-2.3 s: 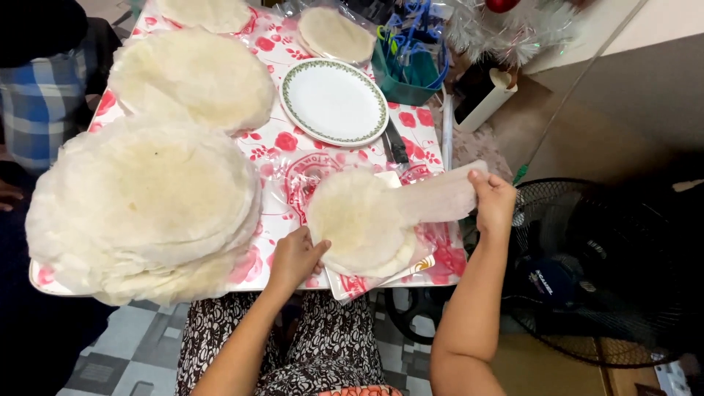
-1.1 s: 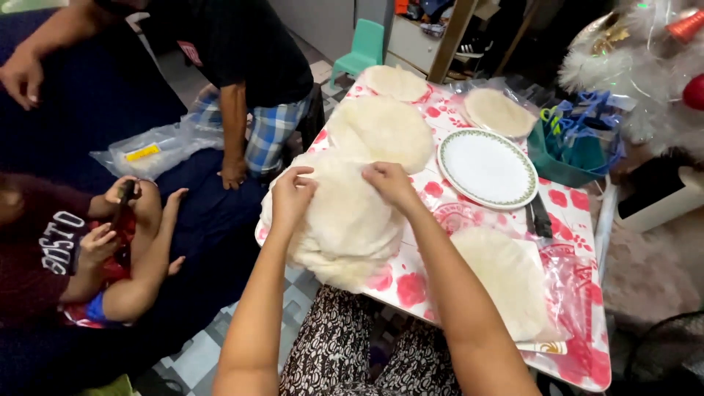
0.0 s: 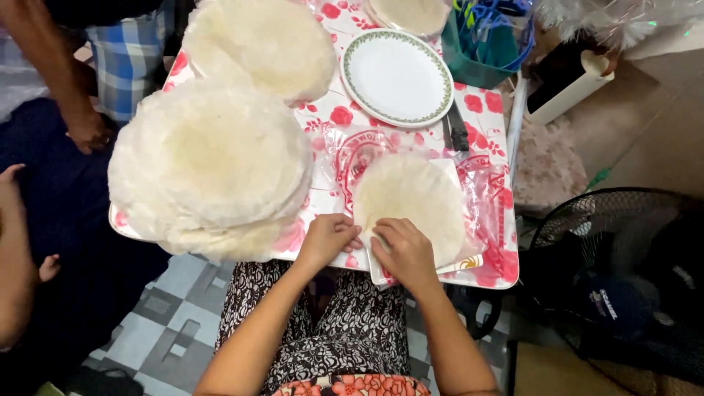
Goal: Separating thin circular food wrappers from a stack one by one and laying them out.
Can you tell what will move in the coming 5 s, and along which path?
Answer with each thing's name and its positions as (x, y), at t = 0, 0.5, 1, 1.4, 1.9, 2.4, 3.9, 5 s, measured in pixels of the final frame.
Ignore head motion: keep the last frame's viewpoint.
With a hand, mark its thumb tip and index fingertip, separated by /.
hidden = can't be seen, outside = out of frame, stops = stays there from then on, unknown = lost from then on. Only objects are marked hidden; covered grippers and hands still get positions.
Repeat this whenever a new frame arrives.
left hand: (359, 232)/(359, 228) (358, 235)/(357, 231) (358, 239)/(355, 235) (358, 238)/(356, 234) (360, 235)/(356, 234) (365, 239)/(357, 237) (362, 229)/(357, 233) (393, 229)/(387, 207)
right hand: (371, 237)/(374, 233) (368, 238)/(372, 237) (371, 242)/(373, 242) (375, 240)/(377, 240) (381, 235)/(382, 235) (381, 230)/(383, 225) (379, 208)/(380, 208) (415, 197)/(420, 192)

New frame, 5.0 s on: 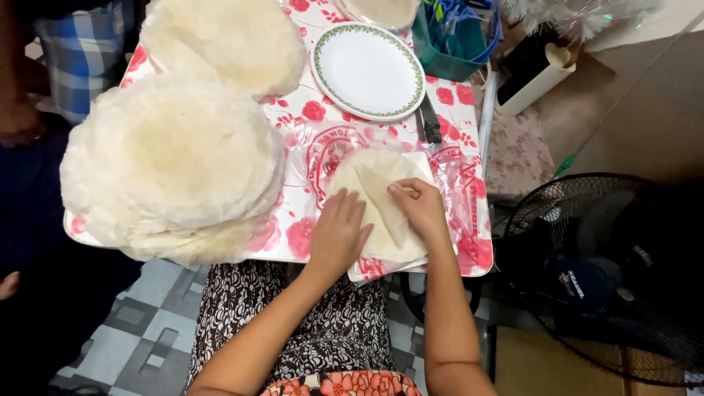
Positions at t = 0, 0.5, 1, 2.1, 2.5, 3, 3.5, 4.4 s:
thin round pale food wrapper: (385, 195) (402, 194) (447, 184) (180, 132) (193, 155) stops
left hand: (368, 223)/(361, 200) (374, 225)/(371, 195) (381, 232)/(368, 195) (97, 146)/(70, 116) (157, 180)/(140, 151) (338, 230)/(334, 223) (336, 233)/(330, 223) (333, 235)/(329, 224)
right hand: (389, 190)/(394, 185) (415, 176)/(425, 166) (483, 158)/(489, 159) (195, 75)/(192, 53) (326, 133)/(315, 109) (349, 239)/(350, 227) (347, 234)/(348, 230) (340, 235)/(342, 236)

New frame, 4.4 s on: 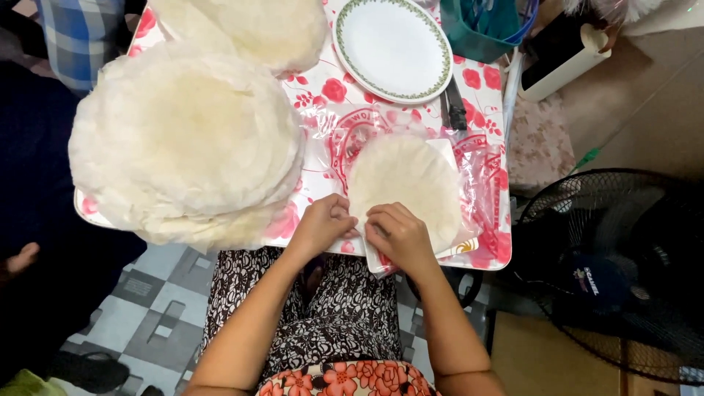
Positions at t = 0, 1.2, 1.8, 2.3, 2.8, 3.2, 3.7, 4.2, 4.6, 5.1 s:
left hand: (356, 222)/(351, 211) (359, 220)/(352, 210) (362, 221)/(350, 209) (363, 220)/(350, 208) (362, 218)/(350, 206) (361, 219)/(351, 206) (365, 217)/(350, 204) stops
right hand: (366, 224)/(368, 225) (373, 218)/(377, 220) (382, 239)/(385, 234) (377, 234)/(382, 231) (386, 238)/(388, 237) (391, 233)/(394, 234) (407, 212)/(410, 215) (393, 214)/(397, 217) (408, 202)/(409, 203) (394, 201)/(397, 200)

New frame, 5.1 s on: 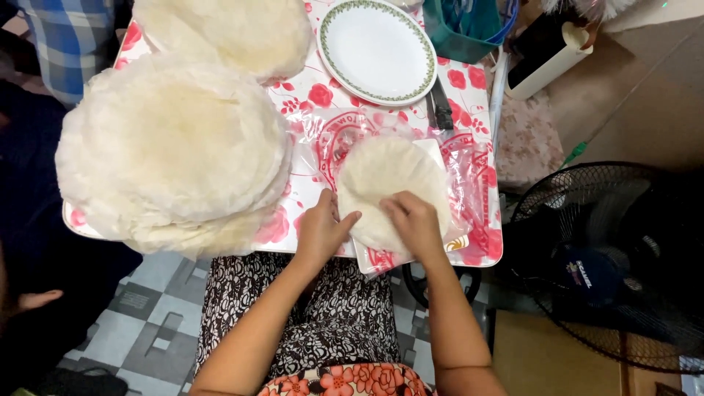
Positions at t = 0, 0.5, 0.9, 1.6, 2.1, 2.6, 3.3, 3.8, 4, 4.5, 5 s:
thin round pale food wrapper: (394, 185) (402, 178) (399, 173) (451, 147) (441, 164) (208, 136) (193, 141) stops
left hand: (357, 216)/(338, 204) (358, 214)/(341, 203) (362, 214)/(340, 197) (385, 223)/(382, 188) (355, 192)/(345, 146) (119, 132)/(87, 97) (347, 224)/(339, 204) (348, 222)/(339, 204) (347, 223)/(339, 203) (356, 217)/(356, 209) (355, 220)/(355, 218)
right hand: (382, 203)/(385, 202) (408, 164)/(408, 167) (399, 161)/(400, 158) (496, 122)/(492, 127) (431, 103)/(423, 99) (218, 56)/(214, 47) (365, 232)/(364, 221) (362, 225)/(364, 225) (367, 221)/(369, 223) (375, 218)/(378, 219) (375, 233)/(377, 225)

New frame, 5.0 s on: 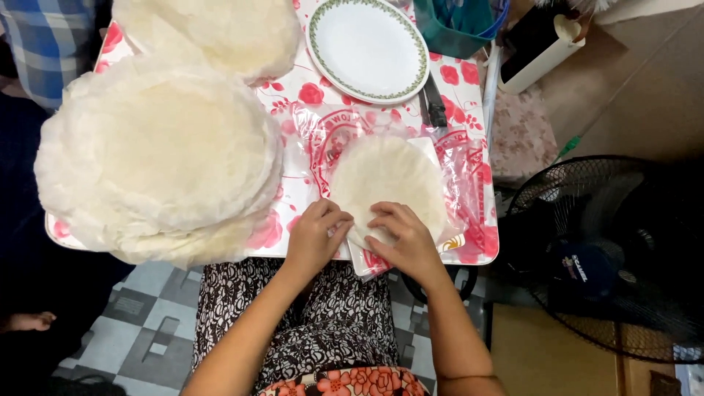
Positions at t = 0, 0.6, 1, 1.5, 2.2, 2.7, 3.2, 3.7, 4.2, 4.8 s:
thin round pale food wrapper: (388, 190) (390, 189) (390, 189) (389, 190) (390, 189) (390, 185) (395, 187) (437, 166) (507, 142) (363, 207)
thin round pale food wrapper: hidden hidden hidden hidden hidden hidden hidden (437, 166) (507, 142) hidden
left hand: (349, 223)/(349, 221) (349, 222)/(348, 221) (349, 222)/(348, 221) (359, 223)/(356, 214) (368, 221)/(369, 212) (366, 222)/(369, 218) (371, 228)/(377, 215) (385, 230)/(389, 203) (384, 223)/(392, 203) (299, 212)/(326, 210)
right hand: (369, 237)/(371, 228) (376, 239)/(381, 239) (374, 239)/(379, 240) (387, 230)/(391, 230) (382, 223)/(385, 225) (390, 203)/(390, 206) (396, 195)/(398, 189) (462, 147)/(459, 160) (522, 130)/(520, 127) (387, 252)/(363, 233)

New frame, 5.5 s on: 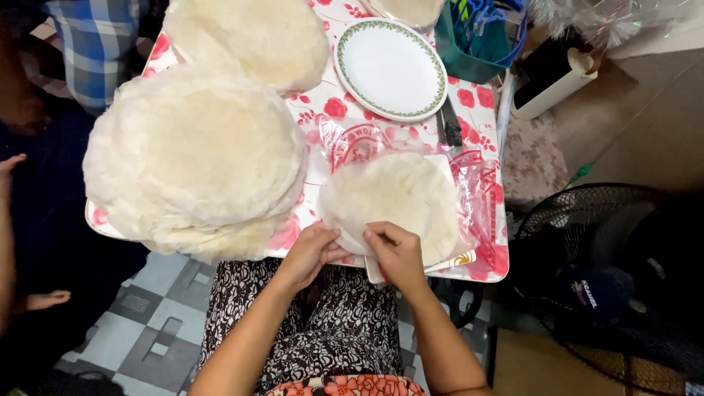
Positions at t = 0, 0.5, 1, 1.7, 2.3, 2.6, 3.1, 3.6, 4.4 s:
thin round pale food wrapper: (380, 207) (375, 203) (429, 201) (493, 188) (531, 181) (562, 171) (210, 104) (218, 154) (218, 154)
thin round pale food wrapper: hidden (350, 226) (367, 216) (384, 217) (384, 220) (379, 221) (363, 223) (369, 232) (387, 216)
left hand: (343, 231)/(349, 225) (348, 229)/(352, 228) (338, 210)/(349, 222) (341, 214)/(348, 229) (342, 209)/(348, 222) (346, 208)/(338, 206) (336, 206)/(336, 202) (320, 216)/(333, 214) (335, 251)/(346, 248)
right hand: (365, 231)/(363, 235) (395, 212)/(392, 216) (460, 185)/(451, 193) (548, 161)/(540, 173) (600, 146)/(596, 149) (579, 144)/(571, 150) outside (337, 159)/(335, 140) (340, 263)/(348, 247)

